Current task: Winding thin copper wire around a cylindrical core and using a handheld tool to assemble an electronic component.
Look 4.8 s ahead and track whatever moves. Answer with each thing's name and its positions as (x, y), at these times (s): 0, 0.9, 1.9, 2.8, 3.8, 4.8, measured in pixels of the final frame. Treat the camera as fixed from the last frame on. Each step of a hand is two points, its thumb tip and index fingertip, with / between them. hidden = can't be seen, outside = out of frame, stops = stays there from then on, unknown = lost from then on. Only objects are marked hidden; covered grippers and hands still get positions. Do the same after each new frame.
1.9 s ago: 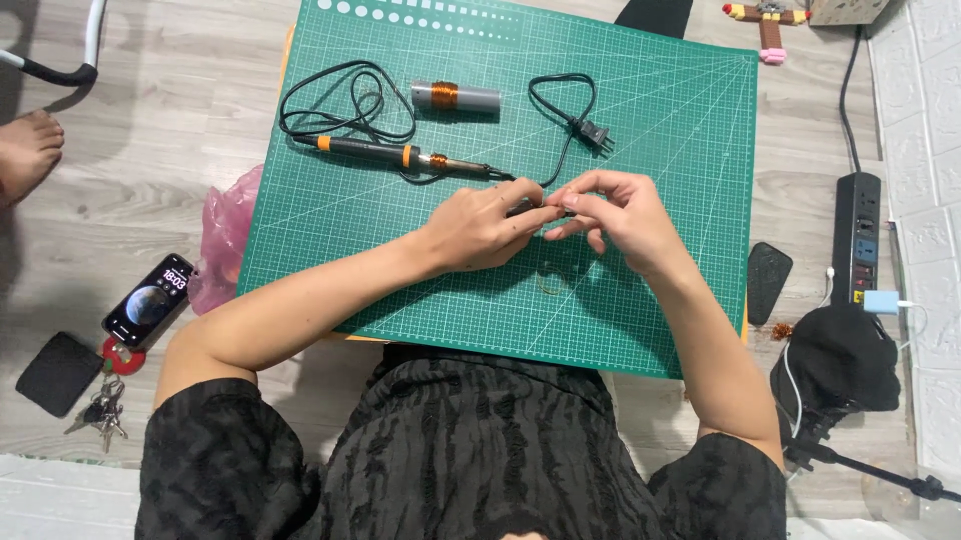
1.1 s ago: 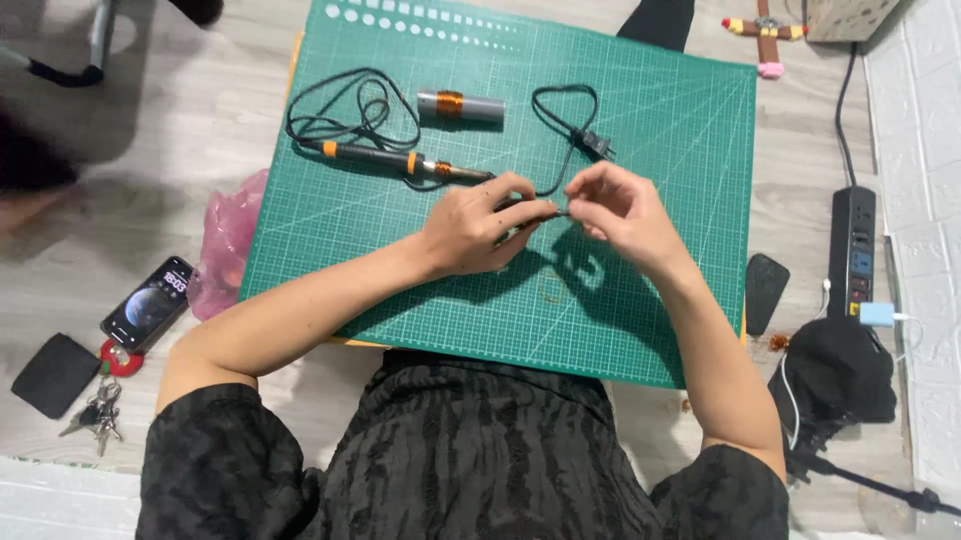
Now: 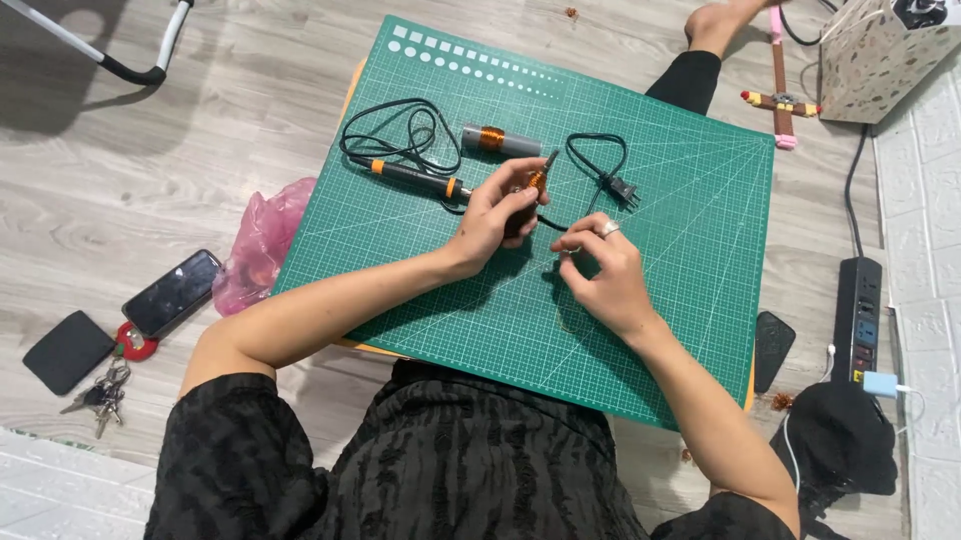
left hand: (530, 185)/(543, 163) (524, 176)/(544, 175) (514, 170)/(530, 172) (516, 171)/(531, 172) (522, 182)/(535, 180) (520, 183)/(534, 185)
right hand: (566, 250)/(556, 247) (527, 302)/(527, 285) (574, 277)/(565, 283) (522, 282)/(519, 278) (520, 306)/(543, 290) (647, 235)/(657, 259)

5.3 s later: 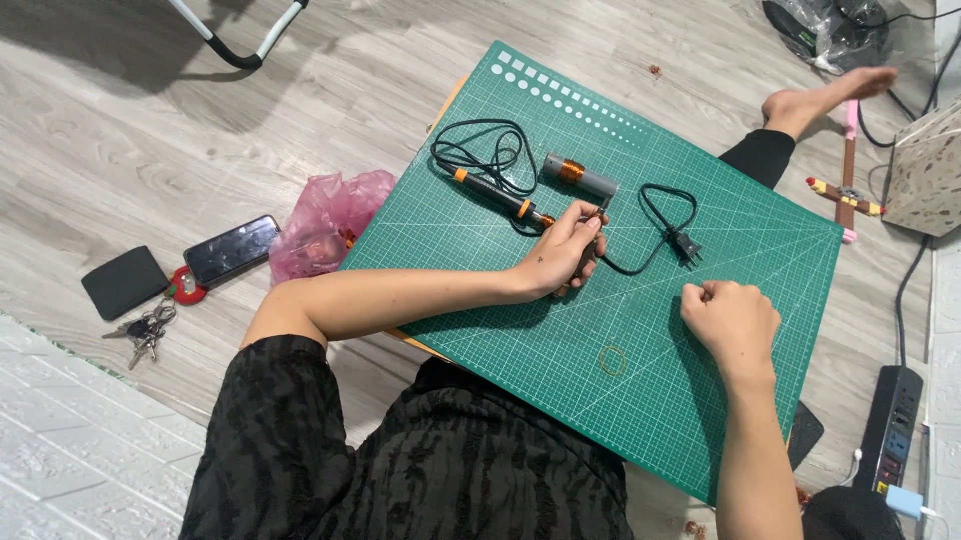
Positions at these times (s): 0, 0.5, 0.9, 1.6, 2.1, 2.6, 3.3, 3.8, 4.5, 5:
dark hand tool wrapped with copper wire: (584, 253) (584, 252) (584, 252) (584, 254) (584, 254) (581, 253) (584, 251) (583, 252) (606, 282) (607, 290)
left hand: (591, 219)/(603, 223) (591, 219)/(604, 223) (591, 219)/(604, 223) (592, 220)/(604, 224) (592, 220)/(604, 224) (590, 219)/(602, 223) (592, 219)/(604, 221) (592, 219)/(604, 224) (616, 289)/(643, 278) (618, 298)/(644, 290)
right hand: (700, 296)/(705, 324) (701, 297)/(707, 326) (698, 295)/(706, 323) (700, 285)/(702, 320) (695, 282)/(701, 313) (705, 271)/(745, 225) (677, 279)/(661, 271) (674, 272)/(696, 220) (631, 302)/(644, 271) (629, 298)/(645, 268)

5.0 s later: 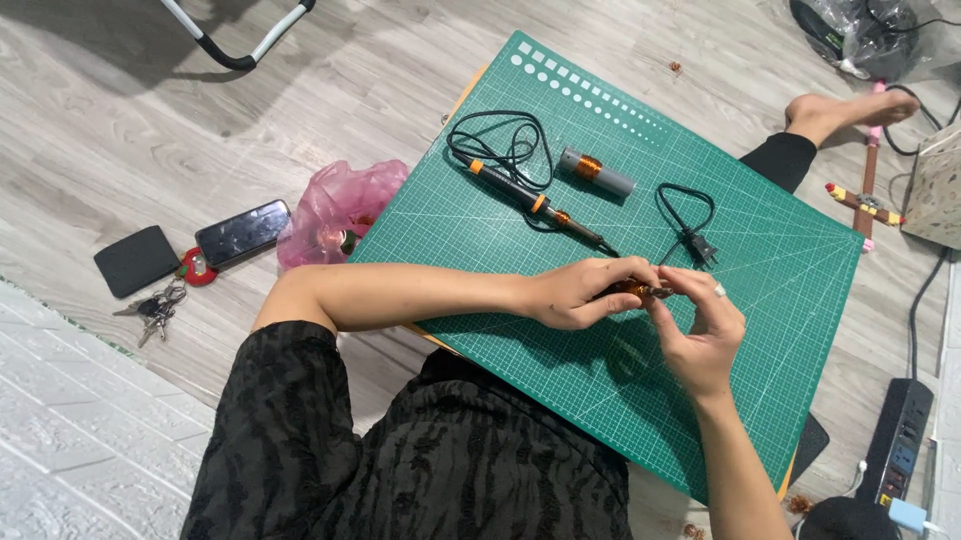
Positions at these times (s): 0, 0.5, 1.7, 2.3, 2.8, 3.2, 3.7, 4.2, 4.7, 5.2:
dark hand tool wrapped with copper wire: (623, 288) (623, 279) (619, 275) (606, 287) (607, 262) (614, 250) (625, 268) (626, 257) (617, 259) (617, 252)
left hand: (635, 297)/(662, 290) (636, 283)/(662, 276) (644, 280)/(658, 267) (631, 292)/(635, 285) (618, 271)/(642, 270) (639, 251)/(655, 234) (644, 279)/(654, 257) (647, 257)/(659, 270) (650, 280)/(647, 260) (622, 270)/(652, 254)
right hand: (645, 297)/(662, 267) (659, 290)/(655, 284) (644, 294)/(639, 290) (648, 284)/(652, 283) (650, 276)/(643, 276) (659, 280)/(645, 269) (650, 296)/(643, 284) (650, 294)/(643, 288) (641, 289)/(638, 279) (634, 297)/(638, 288)

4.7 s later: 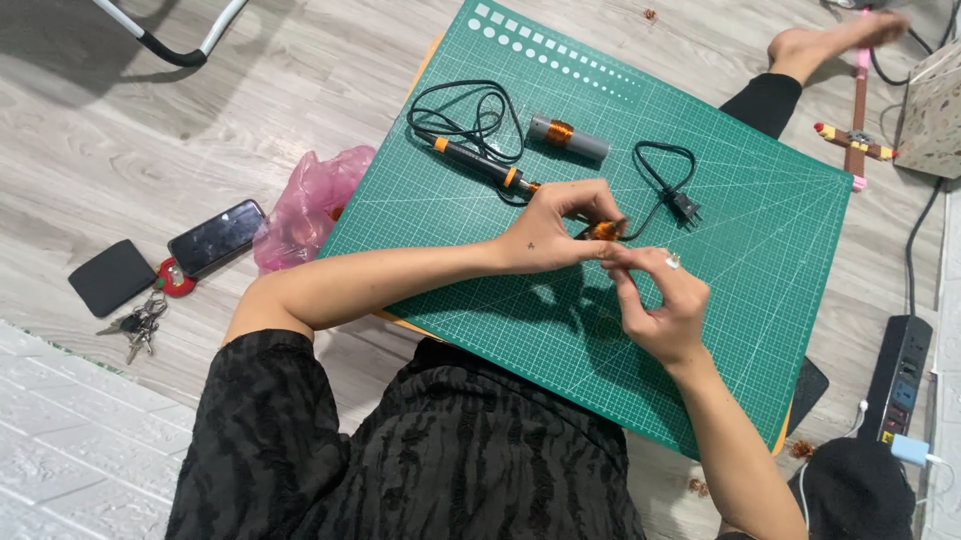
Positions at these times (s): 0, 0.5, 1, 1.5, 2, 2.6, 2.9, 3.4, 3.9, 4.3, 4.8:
dark hand tool wrapped with copper wire: (590, 231) (589, 224) (612, 225) (612, 219) (591, 221) (577, 233) (573, 249) (555, 215) (551, 199) (552, 203) (549, 185)
left hand: (627, 250)/(621, 229) (596, 243)/(626, 222) (616, 230)/(656, 212) (628, 237)/(648, 213) (594, 215)/(620, 222) (616, 243)/(595, 259) (618, 252)/(582, 278) (589, 182)/(572, 233) (590, 172)/(576, 215) (585, 156)/(571, 197) (584, 151)/(571, 193)
right hand: (619, 260)/(614, 250) (612, 269)/(616, 258) (624, 273)/(625, 253) (634, 260)/(629, 244) (617, 262)/(617, 257) (621, 247)/(635, 253) (613, 250)/(622, 248) (567, 276)/(570, 279) (642, 250)/(648, 256) (572, 282)/(572, 269) (655, 244)/(659, 239)

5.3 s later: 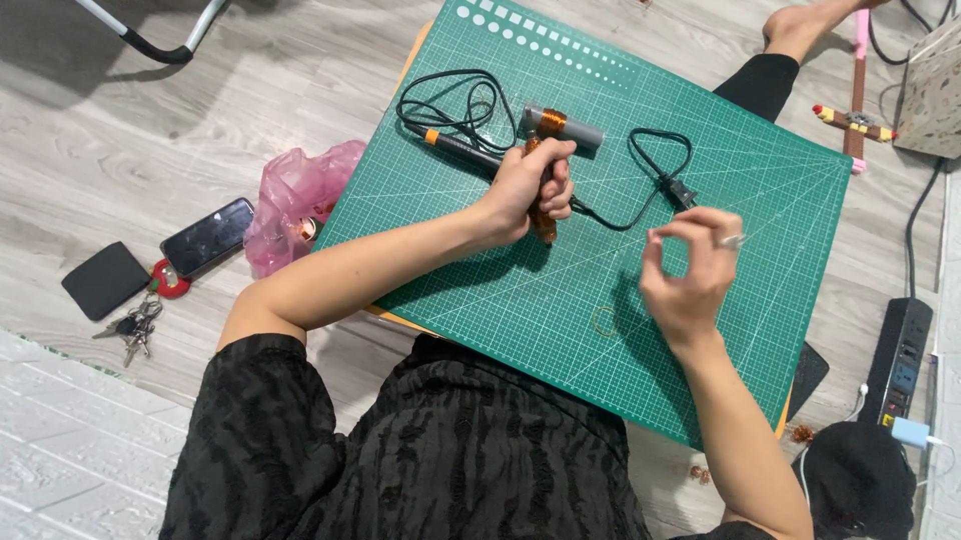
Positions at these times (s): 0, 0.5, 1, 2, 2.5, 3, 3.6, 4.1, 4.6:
dark hand tool wrapped with copper wire: (539, 189) (548, 202) (539, 182) (543, 196) (528, 170) (545, 199) (540, 198) (544, 198) (550, 209)
left hand: (570, 145)/(560, 179) (580, 157)/(568, 194) (574, 141)/(563, 176) (576, 153)/(563, 187) (557, 129)/(550, 163) (576, 155)/(565, 187) (570, 152)/(560, 187) (574, 154)/(563, 187) (582, 169)/(570, 202)
right hand: (661, 226)/(659, 232) (595, 249)/(581, 247) (669, 243)/(650, 247) (604, 249)/(593, 255) (635, 254)/(619, 266) (579, 270)/(578, 239) (580, 279)/(560, 276) (643, 250)/(626, 241) (601, 244)/(607, 215)

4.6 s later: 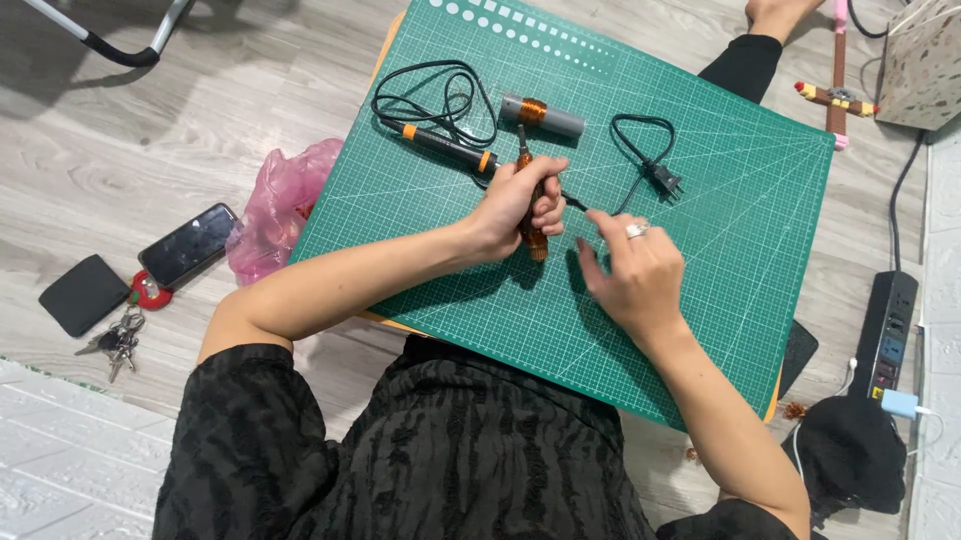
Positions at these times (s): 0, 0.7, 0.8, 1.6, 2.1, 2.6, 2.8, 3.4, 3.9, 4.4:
dark hand tool wrapped with copper wire: (532, 202) (532, 201) (526, 194) (502, 164) (511, 167) (475, 125) (475, 126) (533, 175) (548, 210) (552, 218)
left hand: (562, 161)/(552, 195) (563, 156)/(550, 193) (554, 147)/(544, 181) (512, 111)/(514, 145) (542, 130)/(538, 174) (488, 71)/(489, 110) (488, 71)/(491, 112) (574, 169)/(556, 202) (587, 208)/(569, 233) (597, 231)/(567, 237)
right hand: (586, 236)/(590, 206) (570, 240)/(560, 246) (564, 250)/(555, 255) (551, 288)/(536, 293) (625, 247)/(614, 243) (714, 235)/(710, 246) (704, 230)/(706, 232) (772, 210)/(791, 196) (631, 229)/(641, 214) (600, 235)/(589, 217)

